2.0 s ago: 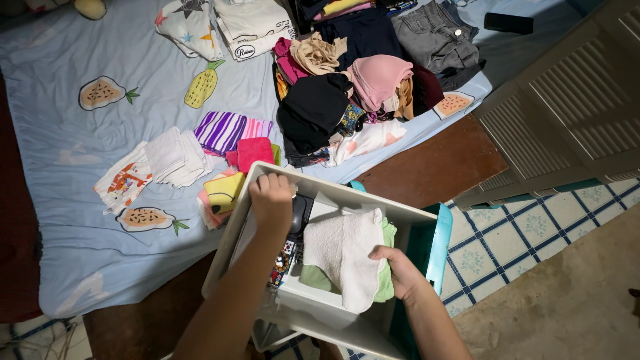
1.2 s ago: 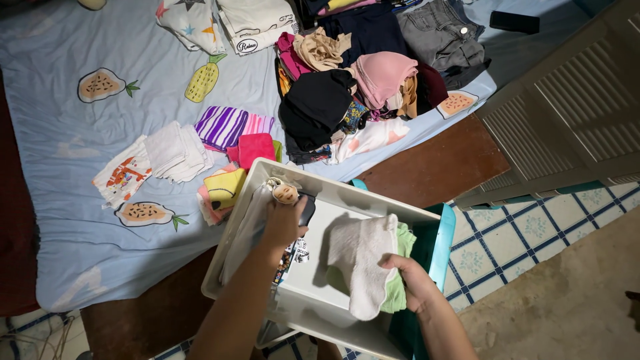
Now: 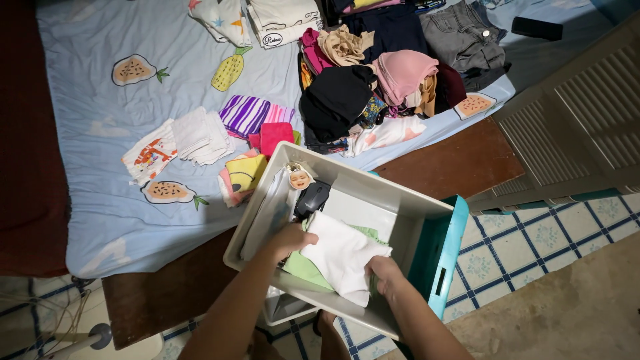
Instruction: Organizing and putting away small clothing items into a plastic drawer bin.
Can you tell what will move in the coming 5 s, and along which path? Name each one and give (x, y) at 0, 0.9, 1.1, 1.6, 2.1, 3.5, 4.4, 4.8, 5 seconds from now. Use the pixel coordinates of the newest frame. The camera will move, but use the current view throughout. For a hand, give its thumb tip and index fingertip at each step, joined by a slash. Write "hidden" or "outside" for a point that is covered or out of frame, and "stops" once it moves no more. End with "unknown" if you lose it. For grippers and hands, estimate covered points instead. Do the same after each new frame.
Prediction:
white folded cloth: (343, 255) (321, 250) (324, 250) (337, 256) (340, 265) (338, 284) stops
light green cloth: (306, 269) (310, 281) (310, 280) (301, 299) stops
purple and pink striped folded towels: (251, 115) (251, 115) (251, 115) (251, 115) (251, 115) (251, 115) (251, 115) (230, 132) (230, 131)
left hand: (315, 241)/(306, 242) (301, 272)/(295, 240) (302, 263)/(295, 237) (305, 234)/(300, 231) (319, 243)/(322, 245) (340, 257)/(341, 251) (182, 149)/(189, 152) (171, 133)/(187, 148) (164, 129)/(186, 148)
right hand: (366, 269)/(364, 262) (332, 295)/(330, 237) (333, 296)/(330, 239) (354, 248)/(353, 244) (362, 261)/(359, 260) (454, 271)/(429, 256) (239, 113)/(237, 118) (233, 120)/(268, 124) (226, 117)/(273, 119)

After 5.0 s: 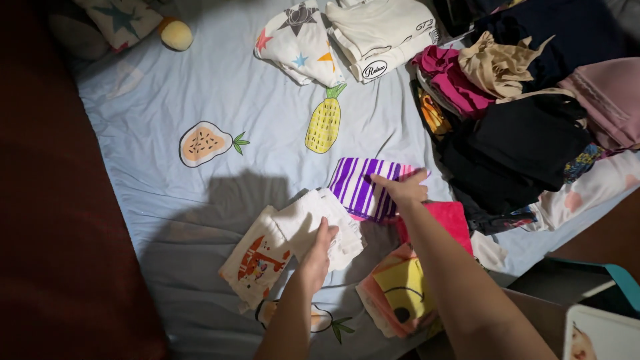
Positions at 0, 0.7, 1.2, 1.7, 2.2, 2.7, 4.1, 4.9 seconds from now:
purple and pink striped folded towels: (370, 187) (411, 158) outside outside outside outside outside outside
hot pink and olive green washcloths: (443, 224) (443, 224) (443, 224) (443, 224) (443, 224) (443, 224) (443, 224) (414, 229)
left hand: (322, 221)/(335, 228) (335, 225)/(346, 212) outside outside outside outside (412, 236)/(406, 238) (395, 244)/(405, 242)
right hand: (374, 178)/(432, 170) (492, 170)/(494, 133) outside outside outside outside (424, 233)/(433, 225) (421, 229)/(423, 222)

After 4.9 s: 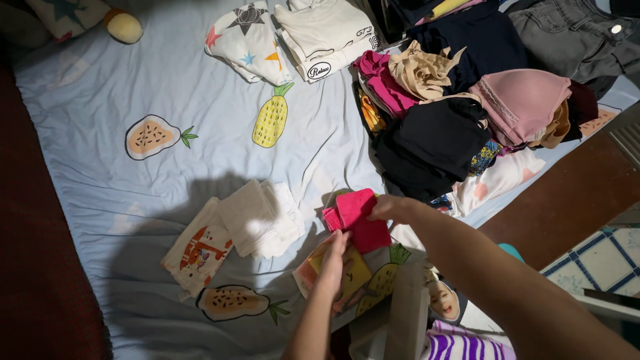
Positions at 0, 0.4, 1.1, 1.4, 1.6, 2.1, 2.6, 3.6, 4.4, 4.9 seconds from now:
purple and pink striped folded towels: (468, 346) (468, 346) (468, 346) (468, 346) (468, 346) (468, 346) (468, 346) (468, 346) outside outside
hot pink and olive green washcloths: (359, 219) (365, 188) outside outside outside outside outside outside outside outside
left hand: (337, 231)/(349, 231) (307, 232)/(329, 226) outside outside outside outside outside outside outside outside
right hand: (366, 219)/(370, 213) (375, 176)/(378, 175) outside outside outside outside outside outside outside outside

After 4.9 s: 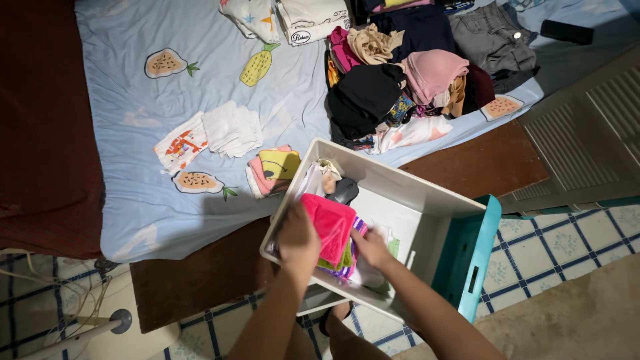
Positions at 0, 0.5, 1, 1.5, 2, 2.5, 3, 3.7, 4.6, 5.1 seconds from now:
white folded cloth: (372, 270) (372, 268) (401, 241) (388, 220) (373, 175) (198, 157) (205, 188) (198, 178) (193, 190) (193, 190)
hot pink and olive green washcloths: (328, 229) (309, 231) (308, 228) (322, 223) stops
yellow and peach folded washcloths: (273, 170) (273, 170) (273, 170) (273, 170) (273, 170) (273, 170) (273, 170) (279, 170) (369, 211) (314, 221)
left hand: (314, 226)/(302, 207) (357, 253)/(364, 227) (356, 261)/(356, 228) (363, 201)/(378, 199) (341, 187)/(344, 185) (200, 172)/(200, 163) (192, 194)/(198, 193) (204, 198)/(191, 183) (305, 215)/(316, 224) (300, 223)/(300, 216)
right hand: (354, 229)/(349, 233) (365, 241)/(364, 229) (425, 245)/(412, 225) (411, 224)/(416, 183) (385, 211)/(387, 161) (225, 183)/(231, 158) (223, 197)/(232, 184) (261, 181)/(279, 168) (361, 231)/(378, 210) (302, 262)/(301, 233)

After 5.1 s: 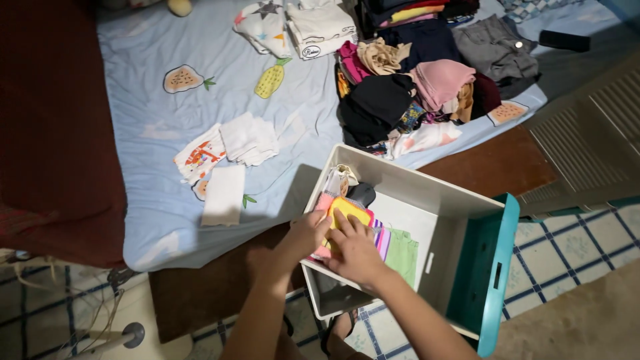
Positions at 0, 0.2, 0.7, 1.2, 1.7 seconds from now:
yellow and peach folded washcloths: (341, 220) (335, 228) (336, 232) (339, 239) (338, 241)
left hand: (327, 222)/(325, 216) (321, 234)/(322, 216) (333, 233)/(342, 210) (322, 236)/(338, 207) (322, 233)/(336, 208)
right hand: (332, 260)/(330, 231) (333, 248)/(328, 240) (343, 243)/(348, 213) (347, 231)/(347, 231) (354, 197)/(357, 199)

